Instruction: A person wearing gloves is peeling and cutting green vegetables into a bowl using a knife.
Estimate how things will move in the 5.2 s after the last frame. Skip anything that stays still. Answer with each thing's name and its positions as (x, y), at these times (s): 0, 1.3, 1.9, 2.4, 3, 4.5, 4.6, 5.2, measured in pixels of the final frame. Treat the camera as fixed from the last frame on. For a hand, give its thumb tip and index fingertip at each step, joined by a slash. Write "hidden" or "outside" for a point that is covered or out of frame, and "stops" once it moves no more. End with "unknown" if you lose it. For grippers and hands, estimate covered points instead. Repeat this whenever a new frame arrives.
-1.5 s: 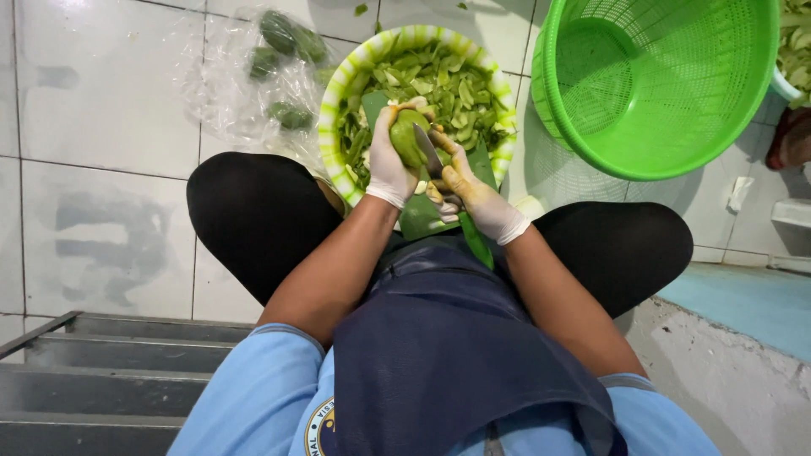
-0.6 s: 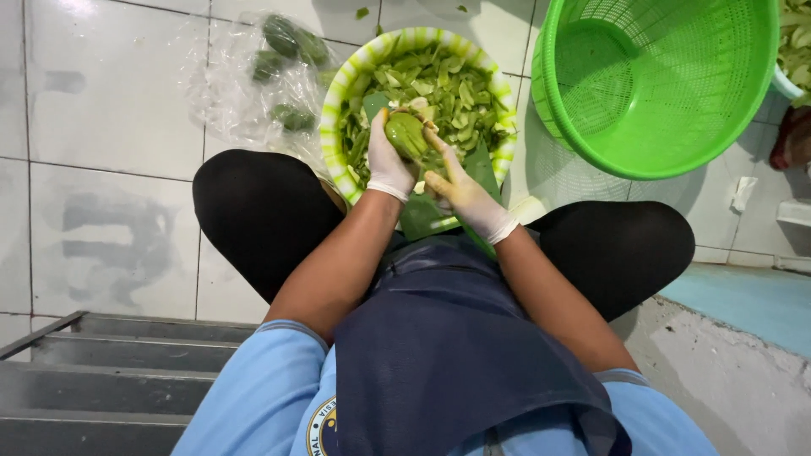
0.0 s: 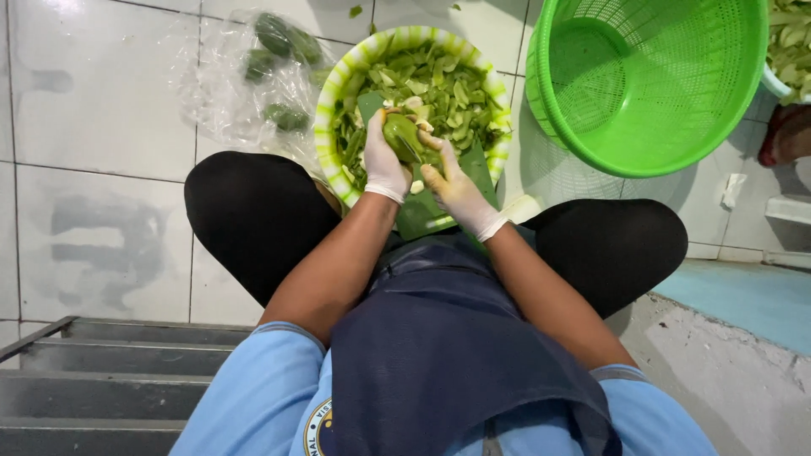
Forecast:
green chayote squash: (400, 136) (404, 136) (415, 141) (418, 150) (418, 149) (431, 162) (433, 164) (439, 165)
green-handled knife: (437, 181) (430, 173) (428, 168) (431, 159) (440, 163) (449, 158) (449, 159) (454, 165)
left hand: (382, 108)/(399, 111) (386, 110)/(415, 117) (401, 119)/(421, 127) (420, 119)/(433, 130) (409, 118)/(429, 126) (428, 142)/(434, 147) (433, 145)/(437, 152) (452, 186)/(440, 159)
right hand: (421, 165)/(419, 132) (417, 181)/(415, 140) (423, 171)/(425, 142) (427, 163)/(434, 139) (434, 162)/(436, 128) (445, 156)/(450, 148) (445, 156)/(452, 148) (445, 167)/(452, 152)

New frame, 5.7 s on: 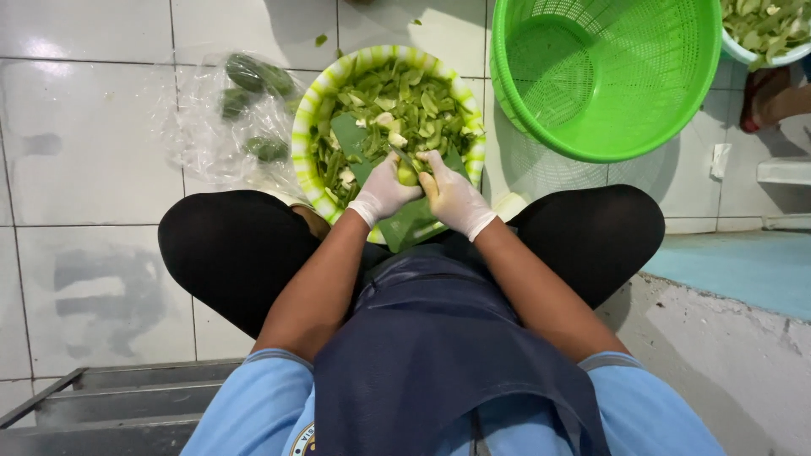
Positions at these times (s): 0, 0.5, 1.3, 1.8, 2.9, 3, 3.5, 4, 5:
green chayote squash: (407, 174) (409, 177) (416, 179) (390, 160) (384, 156) (388, 158) (386, 158) (403, 179) (387, 158)
green-handled knife: (424, 181) (427, 183) (456, 171) (454, 192) (403, 183) (405, 174) (404, 181) (419, 155) (391, 168)
left hand: (426, 192)/(416, 162) (428, 199)/(413, 171) (429, 202)/(419, 166) (376, 136)/(392, 143) (367, 136)/(390, 141) (372, 141)/(396, 150) (370, 140)/(391, 147) (393, 150)/(407, 162) (364, 141)/(380, 149)
right hand: (421, 174)/(418, 159) (419, 173)/(420, 166) (457, 164)/(454, 150) (434, 144)/(440, 146) (397, 190)/(391, 160) (399, 185)/(397, 158) (401, 190)/(395, 154) (413, 156)/(419, 140) (385, 171)/(385, 141)

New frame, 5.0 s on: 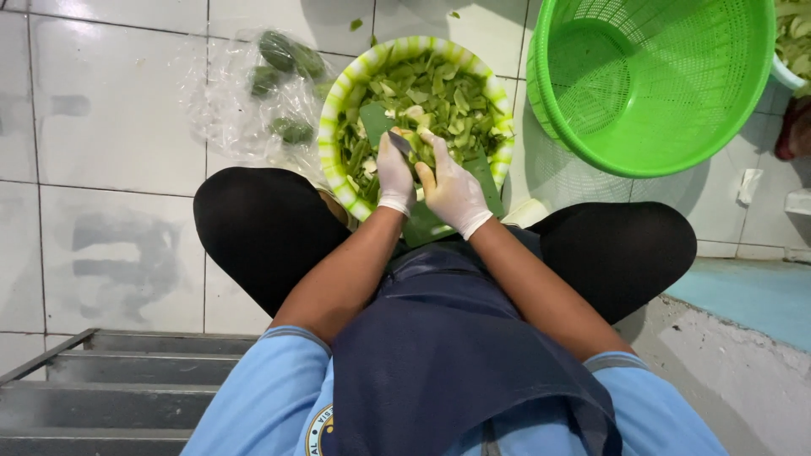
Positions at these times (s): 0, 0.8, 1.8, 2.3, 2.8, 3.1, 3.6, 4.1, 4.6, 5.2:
green chayote squash: (417, 151) (428, 152) (423, 142) (429, 152) (445, 169) (421, 153) (417, 144) (416, 144) (413, 146) (417, 156)
green-handled knife: (423, 162) (464, 175) (446, 157) (443, 146) (474, 152) (474, 180) (435, 167) (427, 153) stops
left hand: (395, 132)/(410, 141) (446, 153)/(428, 133) (440, 160)/(424, 121) (445, 167)/(433, 133) (463, 190)/(452, 152) (411, 132)/(423, 132) (401, 128)/(421, 128) (407, 134)/(415, 134) (397, 126)/(410, 128) (409, 131)/(419, 134)
right hand: (417, 164)/(420, 134) (454, 147)/(450, 148) (434, 161)/(438, 122) (440, 140)/(442, 133) (463, 143)/(460, 135) (460, 150)/(461, 136) (419, 172)/(429, 128) (417, 153)/(426, 124) (422, 157)/(425, 125) (422, 153)/(426, 133)

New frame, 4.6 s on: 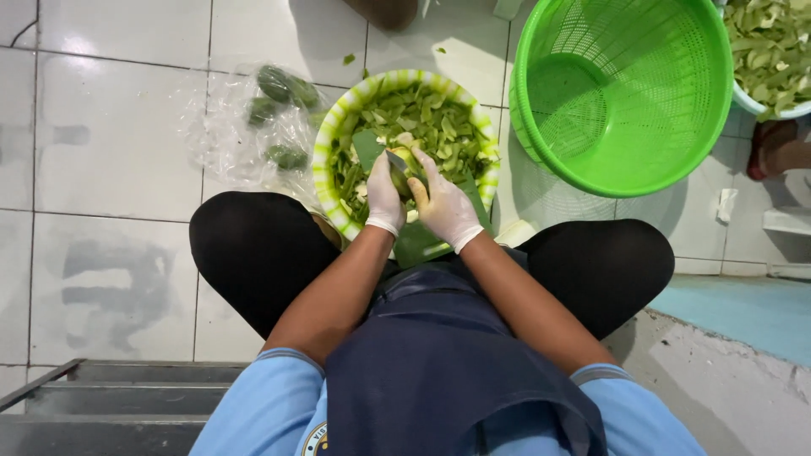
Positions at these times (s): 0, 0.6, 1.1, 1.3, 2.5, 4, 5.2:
green chayote squash: (402, 170) (406, 179) (419, 192) (425, 187) (408, 166) stops
green-handled knife: (418, 181) (416, 179) (432, 172) (448, 172) (419, 187) (445, 181) (433, 178)
left hand: (387, 151)/(399, 153) (398, 156)/(408, 158) (413, 165)/(419, 174) (419, 162)/(423, 169) (390, 152)/(396, 160) (400, 147)/(414, 156) (401, 144)/(414, 155)
right hand: (410, 179)/(412, 149) (410, 175)/(414, 157) (422, 169)/(426, 168) (440, 164)/(444, 157) (413, 195)/(422, 159) (432, 165)/(427, 145) (425, 180)/(427, 152)

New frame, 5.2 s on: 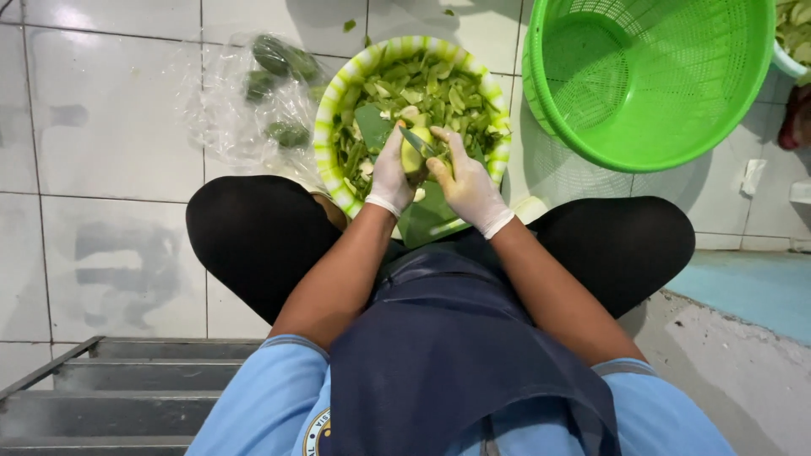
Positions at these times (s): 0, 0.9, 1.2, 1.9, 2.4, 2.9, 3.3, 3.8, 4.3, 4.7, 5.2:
green chayote squash: (414, 149) (416, 157) (418, 159) (435, 180) (393, 170) (380, 171) (370, 168) (390, 174) (409, 165) (414, 175) (412, 173)
green-handled knife: (437, 160) (428, 174) (429, 178) (449, 158) (449, 178) (446, 182) (440, 196) (444, 149) (446, 176) (446, 191) (444, 178)
left hand: (403, 122)/(418, 134) (424, 161)/(413, 135) (412, 135)/(422, 143) (431, 157)/(442, 164) (389, 148)/(388, 159) (400, 169)/(372, 164) (393, 162)/(368, 159) (408, 179)/(385, 165) (421, 173)/(401, 150) (425, 189)/(406, 163) (419, 193)/(400, 173)
right hand: (429, 162)/(431, 131) (420, 181)/(428, 140) (417, 183)/(425, 139) (428, 158)/(442, 159) (431, 156)/(441, 150) (444, 184)/(439, 166) (443, 194)/(431, 188) (441, 153)/(437, 138) (444, 179)/(449, 165) (441, 193)/(442, 178) (453, 191)/(446, 176)

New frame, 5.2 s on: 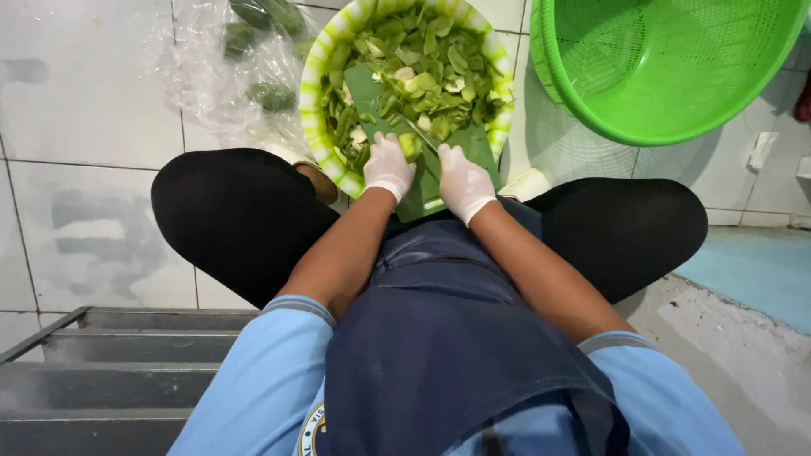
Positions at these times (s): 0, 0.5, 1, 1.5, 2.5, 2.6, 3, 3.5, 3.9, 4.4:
left hand: (414, 167)/(394, 146) (418, 163)/(397, 141) (428, 157)/(405, 134) (426, 160)/(408, 135) (419, 154)/(396, 133) (425, 151)/(399, 135) (411, 153)/(395, 142) (413, 152)/(399, 146) (412, 151)/(398, 146) (403, 147)/(391, 142)
right hand: (449, 168)/(442, 151) (457, 176)/(446, 161) (456, 175)/(448, 159) (452, 174)/(446, 149) (447, 166)/(445, 152) (443, 169)/(442, 154) (447, 166)/(443, 148) (451, 181)/(440, 170) (449, 180)/(438, 170) (439, 175)/(431, 161)

